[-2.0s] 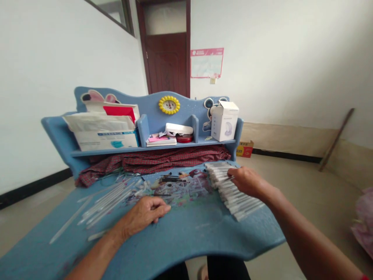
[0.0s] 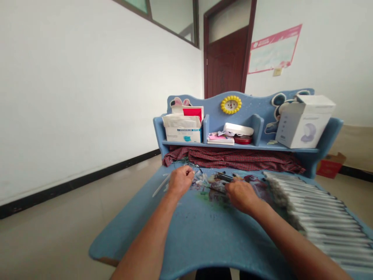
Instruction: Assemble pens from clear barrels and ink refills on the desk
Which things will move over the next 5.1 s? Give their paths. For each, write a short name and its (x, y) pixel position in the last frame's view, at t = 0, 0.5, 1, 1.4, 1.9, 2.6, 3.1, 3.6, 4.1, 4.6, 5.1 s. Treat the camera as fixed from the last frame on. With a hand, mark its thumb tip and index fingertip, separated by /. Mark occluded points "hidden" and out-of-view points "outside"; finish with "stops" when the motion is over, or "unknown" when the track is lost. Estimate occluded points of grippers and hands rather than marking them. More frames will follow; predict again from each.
clear pen barrel: hidden hidden (187, 183) (190, 175) (191, 173) (196, 178) (196, 179) (211, 184) (207, 179) (203, 176) (207, 178)
black ink refill: (219, 191) (219, 191) (224, 195) (214, 196) (213, 198) (218, 191) (213, 190) hidden hidden hidden hidden
small pen tip: hidden hidden hidden hidden hidden hidden hidden hidden hidden (231, 181) (221, 185)
left hand: (194, 172)/(193, 176) (183, 178)/(185, 181) (184, 188)/(187, 190) (192, 171)/(190, 172) (194, 172)/(191, 170) (192, 171)/(185, 168) (197, 175)/(192, 170) (213, 183)/(211, 179) (207, 176)/(206, 176) (199, 171)/(197, 171) (204, 174)/(203, 173)
right hand: (230, 192)/(230, 193) (232, 194)/(230, 197) (236, 199)/(233, 200) (228, 204)/(227, 210) (227, 207)/(226, 214) (229, 196)/(228, 202) (220, 198)/(220, 201) (215, 194)/(222, 198) (241, 182)/(238, 182) (233, 180)/(231, 181) (222, 186)/(222, 183)

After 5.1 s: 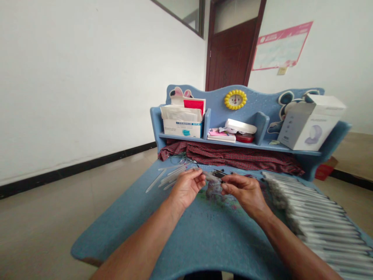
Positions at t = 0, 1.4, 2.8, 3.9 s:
right hand: (222, 187)/(223, 183) (221, 190)/(222, 190) (219, 187)/(217, 199) (219, 187)/(220, 192)

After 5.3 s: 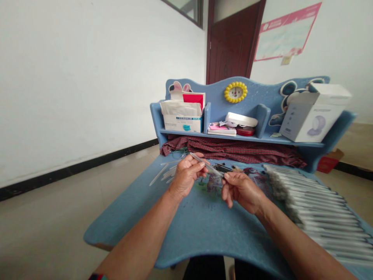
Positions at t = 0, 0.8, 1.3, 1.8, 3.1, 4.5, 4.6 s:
clear pen barrel: (207, 165) (213, 168) (213, 171) (220, 180) (228, 179) (222, 185) (224, 185)
left hand: (206, 163)/(203, 157) (200, 175)/(204, 169) (198, 180)/(201, 180) unknown
right hand: (224, 175)/(224, 185) (220, 177)/(223, 183) (222, 181)/(224, 185) (231, 185)/(234, 189) (241, 176)/(245, 180) (223, 179)/(223, 184) (223, 178)/(224, 183)

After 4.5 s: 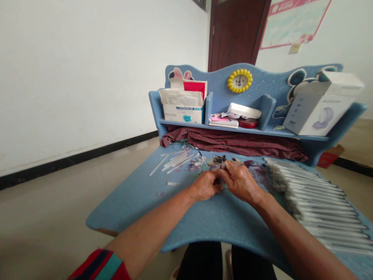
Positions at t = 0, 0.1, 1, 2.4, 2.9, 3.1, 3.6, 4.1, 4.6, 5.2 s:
clear pen barrel: (221, 176) (224, 176) (229, 174) (225, 172) (227, 167) (227, 166) (227, 171) (299, 179) (287, 162) hidden
left hand: (218, 188)/(224, 186) (219, 188)/(224, 186) (222, 189)/(221, 188) (221, 186)/(219, 187) (226, 177)/(222, 179) (225, 178)/(220, 179) (226, 180)/(219, 182) (228, 178)/(221, 183) (226, 179)/(220, 183) (226, 181)/(221, 184)
right hand: (222, 170)/(223, 176) (223, 170)/(224, 175) (228, 166)/(230, 172) (225, 167)/(226, 172) (226, 158)/(226, 162) (229, 155)/(233, 149) (231, 173)/(230, 174) (314, 185)/(311, 187) (311, 170)/(304, 172) (286, 166)/(278, 165)

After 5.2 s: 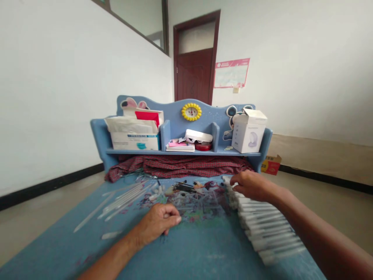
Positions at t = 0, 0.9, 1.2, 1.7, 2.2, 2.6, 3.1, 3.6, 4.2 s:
clear pen barrel: hidden hidden hidden hidden hidden (145, 202) (153, 199) (152, 197) (144, 197)
black ink refill: hidden hidden hidden hidden hidden hidden (188, 193) (186, 193) (179, 195)
left hand: (181, 219)/(177, 224) (141, 198)/(142, 202) (130, 202)/(132, 205) (125, 204)/(130, 205) (124, 214)/(130, 211) (142, 201)/(143, 202) (151, 204)/(155, 204) (148, 204)/(151, 204) (141, 200)/(146, 197)
right hand: (234, 187)/(230, 187) (194, 191)/(196, 192) (196, 192)/(196, 194) (198, 194)/(195, 196) (195, 193)/(195, 196) (196, 192)/(197, 195) (199, 199)/(198, 199) (198, 200)/(197, 206) (194, 201)/(195, 207)

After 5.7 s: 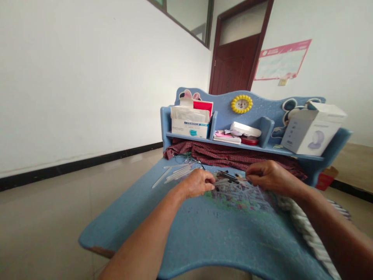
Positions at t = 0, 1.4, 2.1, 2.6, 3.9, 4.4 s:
black ink refill: (235, 177) (227, 172) (227, 177) (228, 180) (230, 174) (228, 177)
left hand: (214, 189)/(216, 189) (212, 181)/(215, 182) (212, 184)/(214, 186) (212, 186)/(215, 187) stops
right hand: (247, 178)/(247, 184) (230, 180)/(232, 180) (231, 183)/(230, 184) (234, 184)/(231, 186) (231, 176)/(234, 186) (229, 178)/(232, 185)

